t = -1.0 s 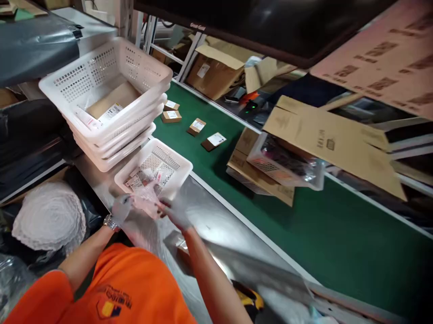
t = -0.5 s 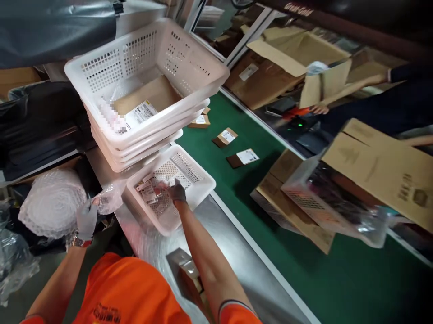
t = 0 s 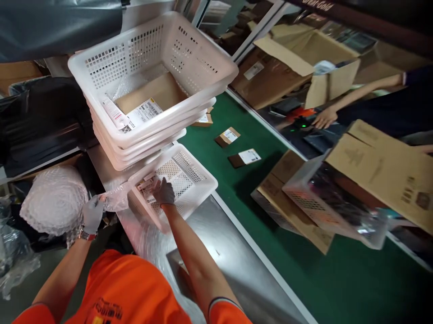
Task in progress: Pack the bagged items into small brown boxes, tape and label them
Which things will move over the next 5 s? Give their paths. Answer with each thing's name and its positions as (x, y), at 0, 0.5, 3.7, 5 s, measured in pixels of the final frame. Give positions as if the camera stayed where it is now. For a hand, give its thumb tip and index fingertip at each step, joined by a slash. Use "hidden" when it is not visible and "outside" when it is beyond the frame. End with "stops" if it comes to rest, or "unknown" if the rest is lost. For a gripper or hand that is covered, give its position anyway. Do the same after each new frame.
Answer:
pink bubble wrap pouch: (115, 198) (112, 202) (140, 216) (134, 210)
left hand: (104, 196)/(106, 198) (101, 199)/(104, 201) (133, 210)/(134, 219) (127, 202)/(128, 212)
right hand: (153, 188)/(162, 181) (148, 192)/(146, 189) (139, 220)/(139, 214) (160, 194)/(163, 192)

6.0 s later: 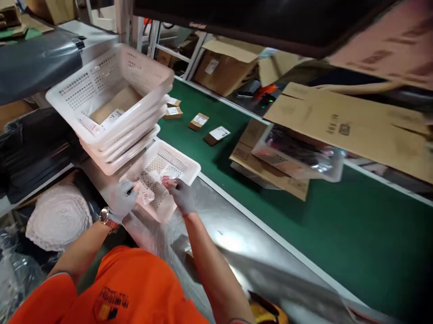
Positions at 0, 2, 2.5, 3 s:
pink bubble wrap pouch: (143, 193) (213, 264) (225, 272) hidden
small brown cardboard box: (189, 256) (189, 256) (211, 263) (212, 264)
left hand: (136, 184)/(132, 196) (206, 271)/(209, 271) (223, 282)/(213, 271) unknown
right hand: (163, 183)/(162, 184) (217, 277)/(214, 270) (232, 285)/(230, 290) (216, 275)/(209, 272)

